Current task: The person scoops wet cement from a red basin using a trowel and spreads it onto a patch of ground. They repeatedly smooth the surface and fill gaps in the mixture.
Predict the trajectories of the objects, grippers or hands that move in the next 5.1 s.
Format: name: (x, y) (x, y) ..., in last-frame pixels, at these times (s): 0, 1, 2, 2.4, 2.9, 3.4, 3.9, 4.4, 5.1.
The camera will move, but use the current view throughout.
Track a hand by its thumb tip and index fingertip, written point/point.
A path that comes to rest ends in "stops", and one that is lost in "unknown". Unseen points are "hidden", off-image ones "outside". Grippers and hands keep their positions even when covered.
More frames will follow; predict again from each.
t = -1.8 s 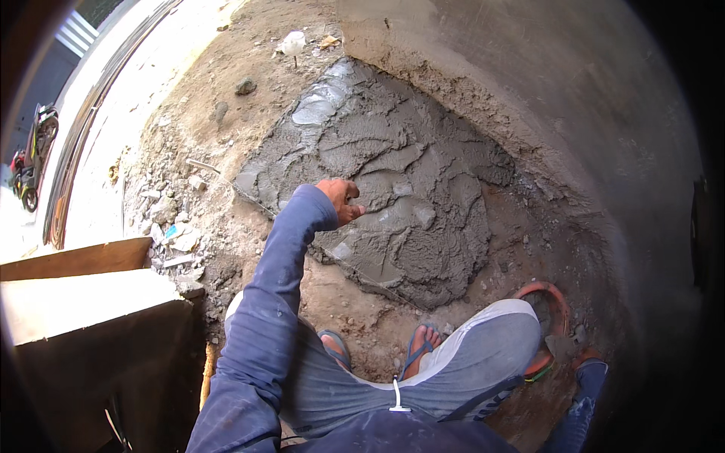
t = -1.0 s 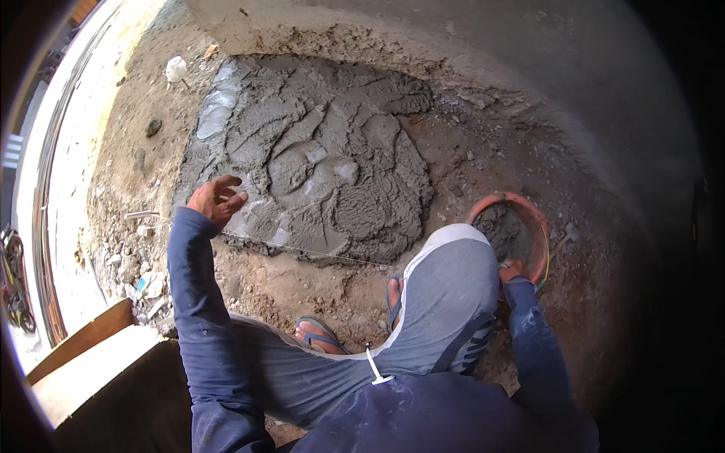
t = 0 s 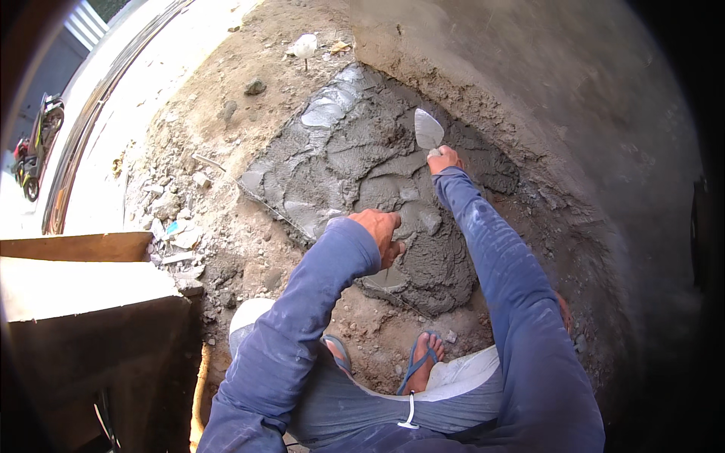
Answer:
metal trowel: (431, 136) (419, 134) (351, 131) (391, 126) (399, 106) (369, 105) (394, 154) (429, 151) (403, 187)
left hand: (394, 248)/(384, 226) (399, 253)/(388, 235) (385, 252)/(372, 234) (381, 255)/(371, 235) (388, 255)/(378, 236) (383, 256)/(372, 237) (391, 276)/(383, 261) (413, 298)/(408, 285) (292, 130)/(273, 112)
right hand: (425, 156)/(430, 154) (413, 144)/(421, 142) (368, 135)/(373, 127) (389, 138)/(398, 134) (395, 114)/(401, 116) (375, 117)/(376, 119) (404, 157)/(408, 164) (433, 157)/(438, 158) (412, 200)/(416, 198)

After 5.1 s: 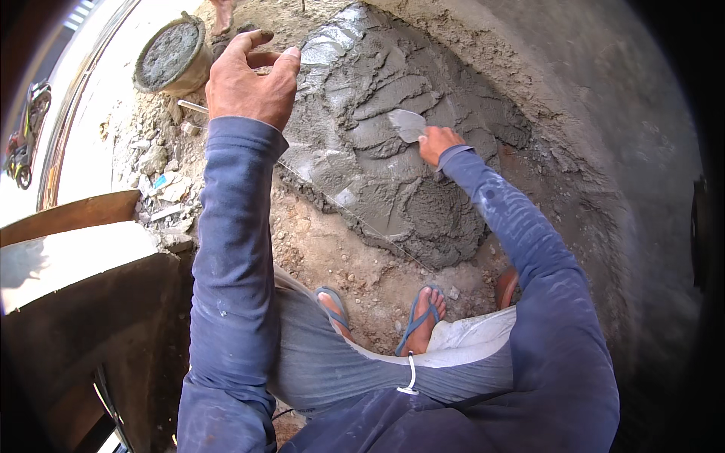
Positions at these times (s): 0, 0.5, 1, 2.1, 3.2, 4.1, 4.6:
metal trowel: (412, 129) (565, 278) hidden (528, 306) (512, 315) (466, 202) (409, 208)
left hand: (290, 51)/(267, 36) (259, 59)/(241, 48) (265, 51)/(245, 42) (282, 54)/(275, 44) (288, 70)/(280, 53) (305, 67)/(291, 51) (321, 56)/(300, 49)
right hand: (422, 143)/(426, 142) (576, 300)/(577, 294) (528, 335)/(532, 336) (531, 335)/(536, 331) (514, 327)/(511, 331) (482, 232)/(487, 221) (433, 220)/(429, 213)

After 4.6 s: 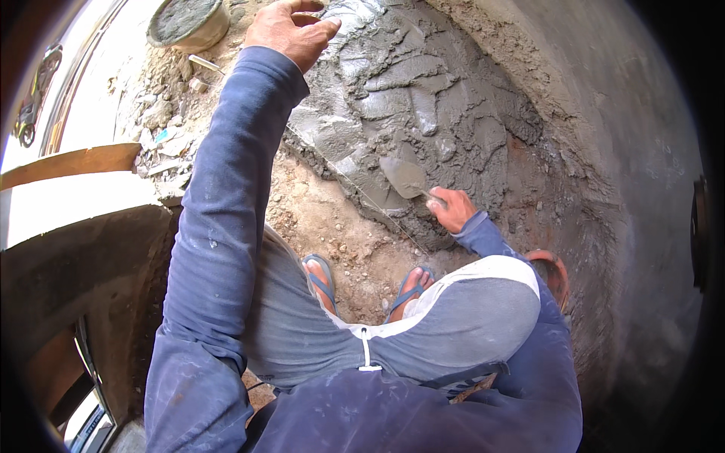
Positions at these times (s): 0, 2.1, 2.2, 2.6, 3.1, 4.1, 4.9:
metal trowel: (410, 182) (354, 145) (357, 146) (352, 154) (410, 162) (425, 204) (433, 219)
left hand: (337, 14)/(318, 7) (343, 35)/(328, 20) (343, 34)/(328, 19) (345, 38)/(332, 24) (340, 42)/(328, 29) (331, 53)/(324, 40) (326, 59)/(320, 48)
right hand: (433, 197)/(430, 191) (369, 156)/(375, 158) (374, 159)/(380, 156) (376, 155)/(385, 157) (428, 171)/(433, 163) (446, 212)/(451, 203) (450, 236)/(455, 225)

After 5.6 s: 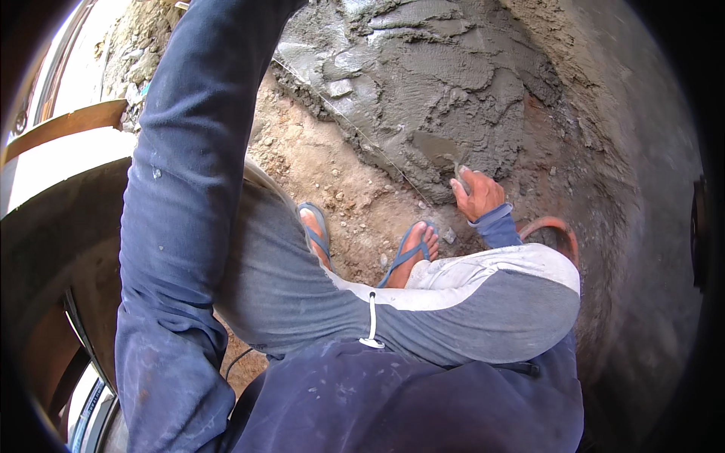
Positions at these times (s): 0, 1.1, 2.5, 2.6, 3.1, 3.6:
metal trowel: (445, 157) (354, 75) outside outside (575, 285) hidden
left hand: outside (418, 279)/(413, 262) (441, 151)/(447, 137) (445, 142)/(452, 128) (434, 134)/(441, 129) (433, 138)/(436, 132)
right hand: (453, 189)/(459, 181) (367, 88)/(370, 99) (432, 14)/outside (487, 34)/(488, 13) (579, 307)/(588, 302) (578, 259)/(583, 238)

